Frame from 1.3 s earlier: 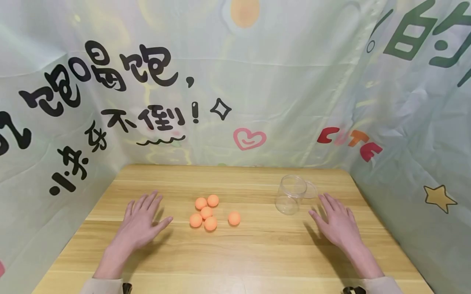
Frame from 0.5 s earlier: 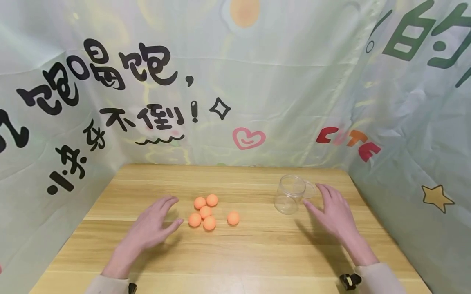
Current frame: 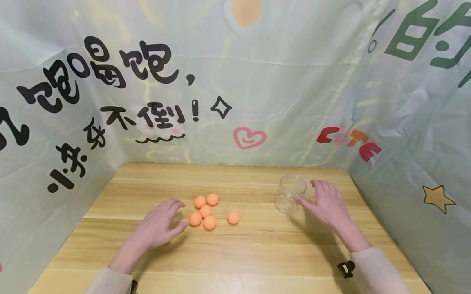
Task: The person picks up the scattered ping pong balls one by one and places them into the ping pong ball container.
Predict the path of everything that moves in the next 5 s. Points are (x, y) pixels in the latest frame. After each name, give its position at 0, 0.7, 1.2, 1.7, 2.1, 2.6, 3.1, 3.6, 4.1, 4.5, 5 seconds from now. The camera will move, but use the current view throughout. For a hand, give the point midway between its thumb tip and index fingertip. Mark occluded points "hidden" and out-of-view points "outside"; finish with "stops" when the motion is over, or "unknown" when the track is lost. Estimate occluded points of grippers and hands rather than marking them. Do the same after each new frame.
orange ping pong ball: (195, 219) (195, 219) (194, 219) (195, 219) (194, 219) (193, 216) (194, 208) (199, 199) (211, 195) (221, 191) (234, 189)
left hand: (189, 215) (198, 219) (198, 221) (197, 220) (197, 220) (196, 218) (196, 210) (201, 200) (213, 196) (223, 193) (236, 191)
right hand: (309, 190) (303, 191) stops

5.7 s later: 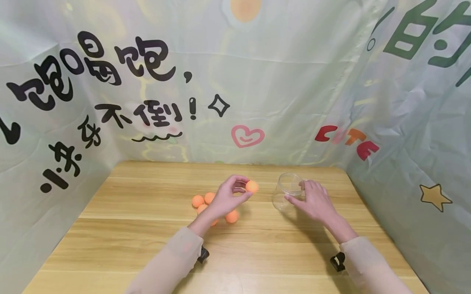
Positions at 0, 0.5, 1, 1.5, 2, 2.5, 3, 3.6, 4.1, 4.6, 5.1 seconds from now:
orange ping pong ball: (252, 187) (266, 183) (276, 179) (285, 179) (288, 180) (289, 184) (283, 201) stops
left hand: (254, 188) (268, 184) (281, 181) (289, 179) (293, 181) (294, 180) (294, 180) (293, 180) (283, 183) (259, 190) (231, 195)

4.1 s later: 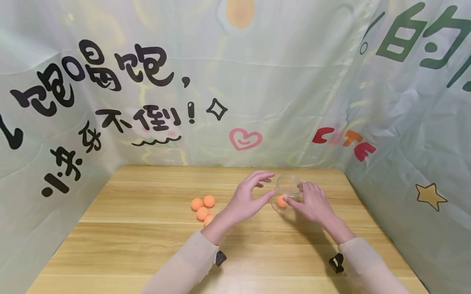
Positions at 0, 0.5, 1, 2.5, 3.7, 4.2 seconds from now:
left hand: (279, 184) (256, 191) (229, 197) (200, 202) stops

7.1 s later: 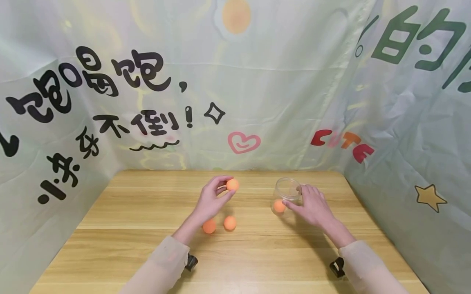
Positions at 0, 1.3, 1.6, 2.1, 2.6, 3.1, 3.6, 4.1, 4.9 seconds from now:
orange ping pong ball: (233, 185) (259, 178) (266, 179) (276, 179) (280, 181) (282, 183) (288, 201) stops
left hand: (238, 185) (265, 179) (272, 179) (283, 179) (287, 181) (289, 183) (290, 184) (288, 184) (283, 185)

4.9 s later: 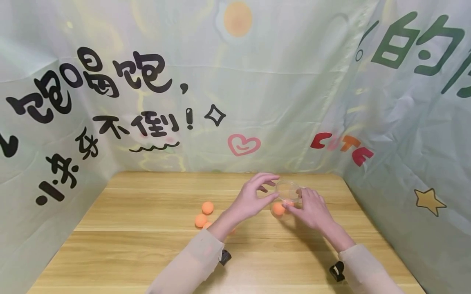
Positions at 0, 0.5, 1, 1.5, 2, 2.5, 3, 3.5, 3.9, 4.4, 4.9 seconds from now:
orange ping pong ball: (201, 220) (201, 220) (201, 220) (201, 220) (201, 220) (201, 220) (201, 220) (201, 221) (201, 220) (200, 218) (200, 210)
left hand: (284, 187) (268, 190) (249, 195) (235, 199) (222, 205) (212, 211) (208, 218) (208, 220) (207, 221) (206, 218) (205, 211)

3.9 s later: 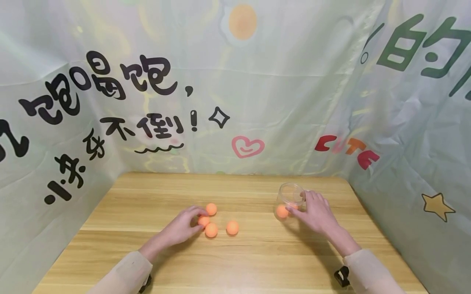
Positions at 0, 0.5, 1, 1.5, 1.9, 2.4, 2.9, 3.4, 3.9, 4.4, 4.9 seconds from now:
orange ping pong ball: (204, 221) (203, 219) (204, 211) (207, 202) (213, 195) (229, 187) (244, 182) (254, 179) (266, 180) (276, 181) (283, 184)
left hand: (210, 223) (209, 220) (209, 212) (210, 203) (216, 196) (231, 187) (246, 183) (256, 180) (269, 180) (280, 182) (288, 185)

